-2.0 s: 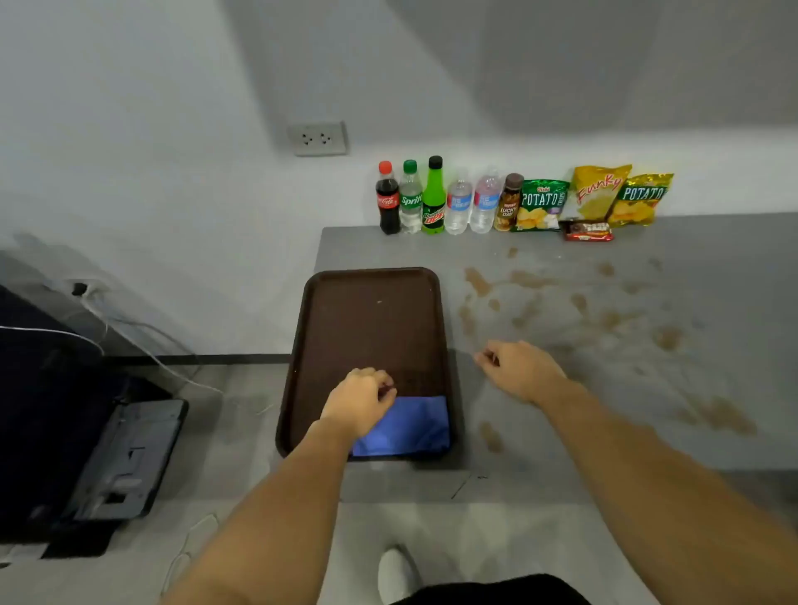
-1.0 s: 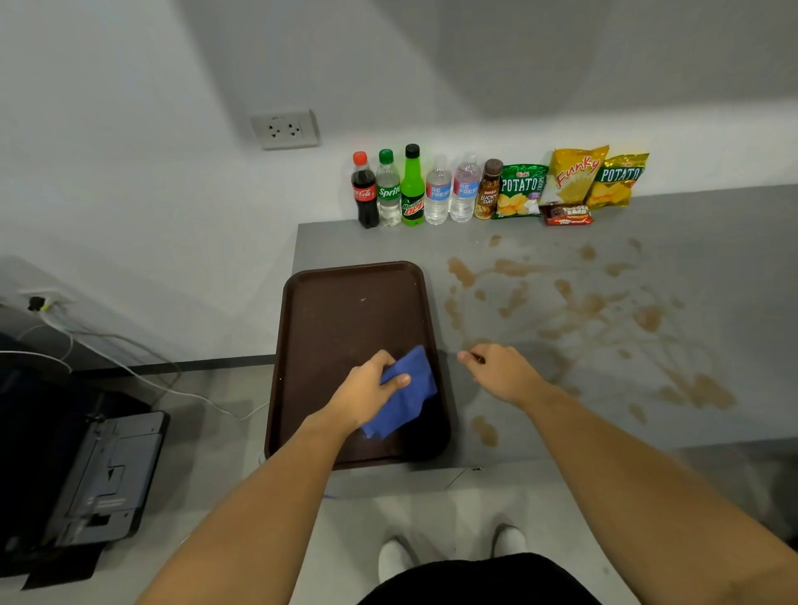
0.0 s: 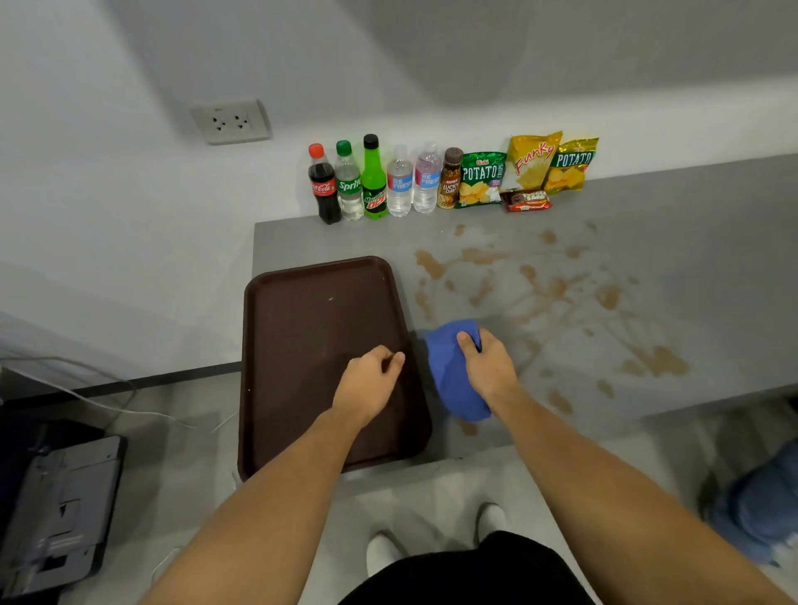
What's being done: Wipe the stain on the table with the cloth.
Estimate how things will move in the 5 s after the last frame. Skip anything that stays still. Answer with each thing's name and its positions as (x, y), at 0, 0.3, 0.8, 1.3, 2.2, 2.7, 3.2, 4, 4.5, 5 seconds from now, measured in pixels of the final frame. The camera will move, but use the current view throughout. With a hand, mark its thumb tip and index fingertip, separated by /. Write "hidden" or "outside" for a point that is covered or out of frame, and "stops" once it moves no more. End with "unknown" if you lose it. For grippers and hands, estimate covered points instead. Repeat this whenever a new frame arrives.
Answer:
blue cloth: (458, 369) (461, 400) (462, 385) (473, 345) (505, 341) (556, 372) (556, 334) (580, 336) (624, 359) (616, 325)
left hand: (399, 352)/(396, 368) (396, 347)/(392, 366) (407, 338)/(401, 356) (418, 331)/(415, 336) (458, 340)/(452, 345) (478, 360)/(467, 336) (485, 362)/(465, 332) (534, 355)/(510, 326) stops
right hand: (463, 331)/(459, 347) (457, 367)/(467, 369) (440, 400)/(443, 364) (453, 351)/(449, 323) (482, 350)/(483, 320) (530, 379)/(537, 347) (533, 341)/(533, 314) (557, 348)/(553, 318) (597, 365)/(602, 336) (595, 333)/(590, 307)

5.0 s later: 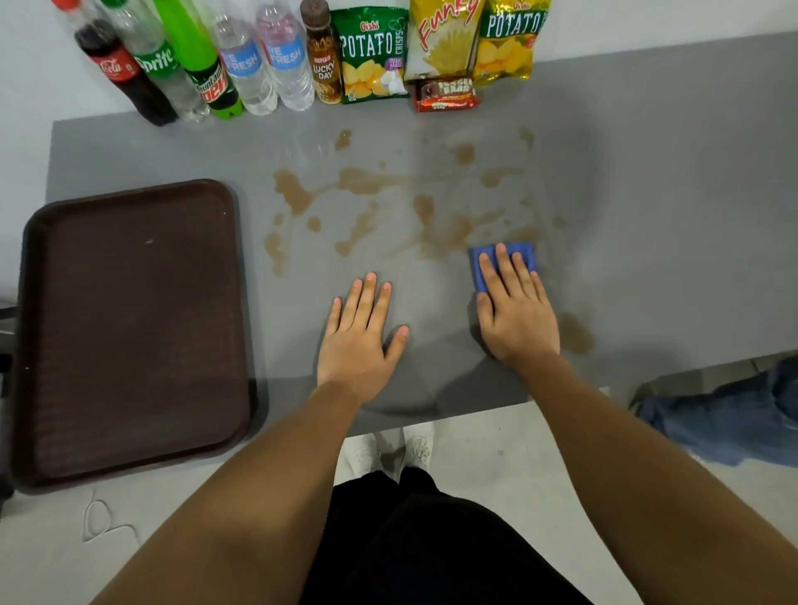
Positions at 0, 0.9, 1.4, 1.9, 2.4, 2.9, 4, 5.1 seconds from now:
blue cloth: (510, 291) (523, 286) (563, 335) (544, 285) (553, 326) (514, 255) (457, 260) (434, 296)
left hand: (398, 326)/(381, 283) (399, 327)/(381, 285) (403, 327)/(382, 285) (401, 323)/(381, 282) (401, 324)/(381, 283) (399, 324)/(379, 284) (402, 325)/(380, 283) (457, 292)/(424, 257)
right hand: (486, 297)/(491, 260) (502, 297)/(499, 257) (538, 340)/(544, 301) (524, 294)/(520, 256) (527, 332)/(532, 292) (495, 267)/(492, 229) (436, 271)/(430, 234) (481, 268)/(476, 252)

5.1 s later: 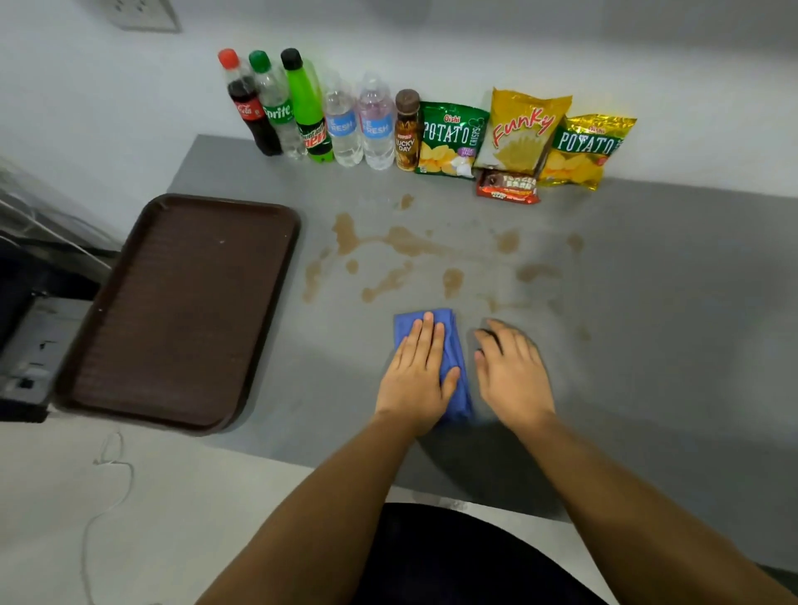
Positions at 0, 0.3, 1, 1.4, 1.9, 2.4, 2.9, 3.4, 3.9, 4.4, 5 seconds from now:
blue cloth: (431, 364) (362, 370) (342, 286) (346, 334) (346, 278) (352, 326) (335, 248) (363, 292) (349, 248) (398, 243) (367, 218)
left hand: (454, 369)/(435, 326) (383, 375)/(365, 330) (366, 286)/(348, 252) (368, 338)/(358, 296) (368, 279)/(354, 243) (373, 334)/(366, 290) (354, 250)/(341, 215) (383, 301)/(378, 258) (367, 251)/(356, 214) (417, 247)/(410, 209) (387, 222)/(377, 187)
right hand: (484, 354)/(486, 337) (446, 354)/(464, 332) (438, 354)/(462, 319) stops

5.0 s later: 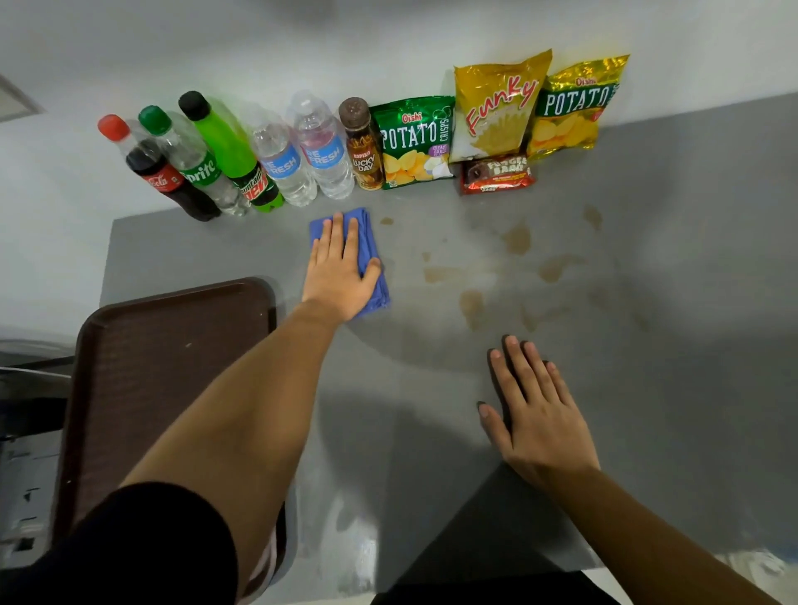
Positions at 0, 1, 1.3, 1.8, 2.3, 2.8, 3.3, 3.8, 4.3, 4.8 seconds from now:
blue cloth: (348, 261) (368, 289) (425, 312) (427, 328) (497, 310) (480, 332) (553, 341) (502, 295) (532, 326) (488, 254)
left hand: (373, 260)/(347, 221) (392, 289)/(371, 248) (454, 313)/(433, 266) (375, 335)/(353, 301) stops
right hand: (487, 402)/(505, 350) (488, 405)/(503, 351) (489, 404)/(504, 350) (393, 326)/(411, 284) (469, 311)/(475, 270) (450, 338)/(449, 295) (525, 341)/(533, 298) (477, 299)/(470, 260) (503, 328)/(506, 286) (462, 253)/(460, 217)

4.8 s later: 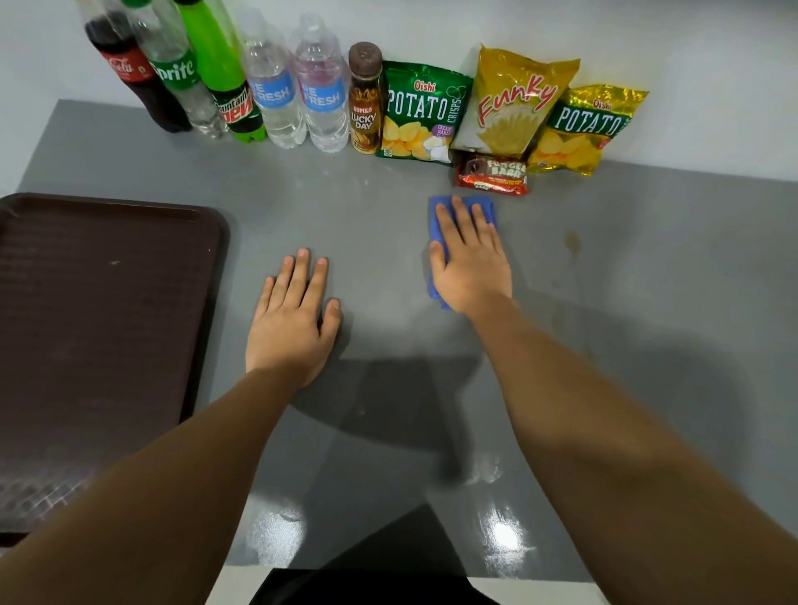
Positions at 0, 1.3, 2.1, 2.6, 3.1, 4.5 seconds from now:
blue cloth: (464, 251) (544, 341) (595, 324) (528, 333) (587, 371) (436, 468)
left hand: (329, 302)/(316, 258) (362, 305)/(351, 268) (398, 319)/(384, 274) (398, 317)/(384, 273) (399, 316)/(384, 273) (312, 357)/(300, 371)
right hand: (439, 243)/(447, 206) (516, 333)/(540, 296) (569, 311)/(593, 276) (500, 325)/(518, 284) (558, 361)/(580, 323) (401, 488)/(410, 431)

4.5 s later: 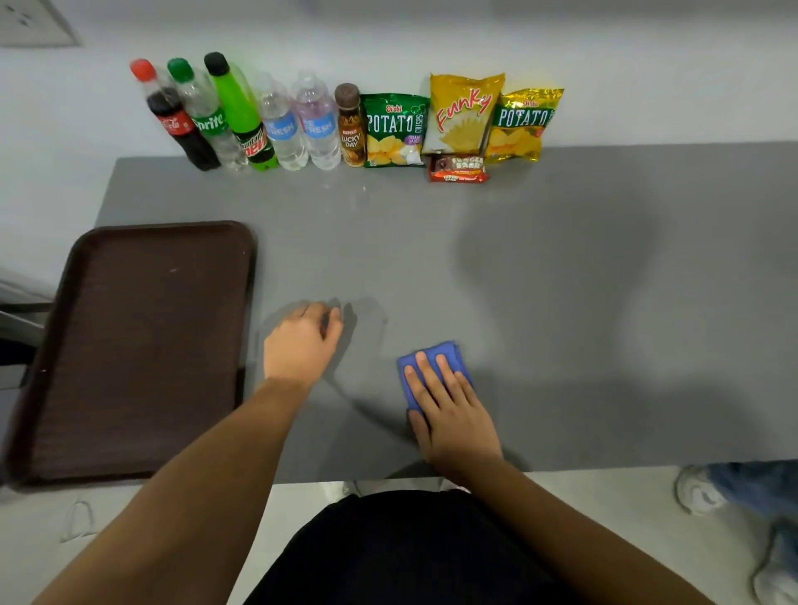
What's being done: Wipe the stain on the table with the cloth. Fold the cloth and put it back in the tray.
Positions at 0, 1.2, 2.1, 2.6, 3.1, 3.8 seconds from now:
blue cloth: (440, 393) (390, 321) (403, 371) (386, 380) (324, 384) (160, 446)
left hand: (333, 313)/(325, 327) (292, 313)/(281, 336) (294, 332)/(282, 348) (312, 364)/(310, 373) (320, 400)/(315, 390) (142, 438)/(136, 424)
right hand: (414, 411)/(416, 367) (369, 325)/(373, 288) (401, 336)/(415, 312) (398, 353)/(400, 346) (342, 355)/(346, 364) (212, 432)/(225, 443)

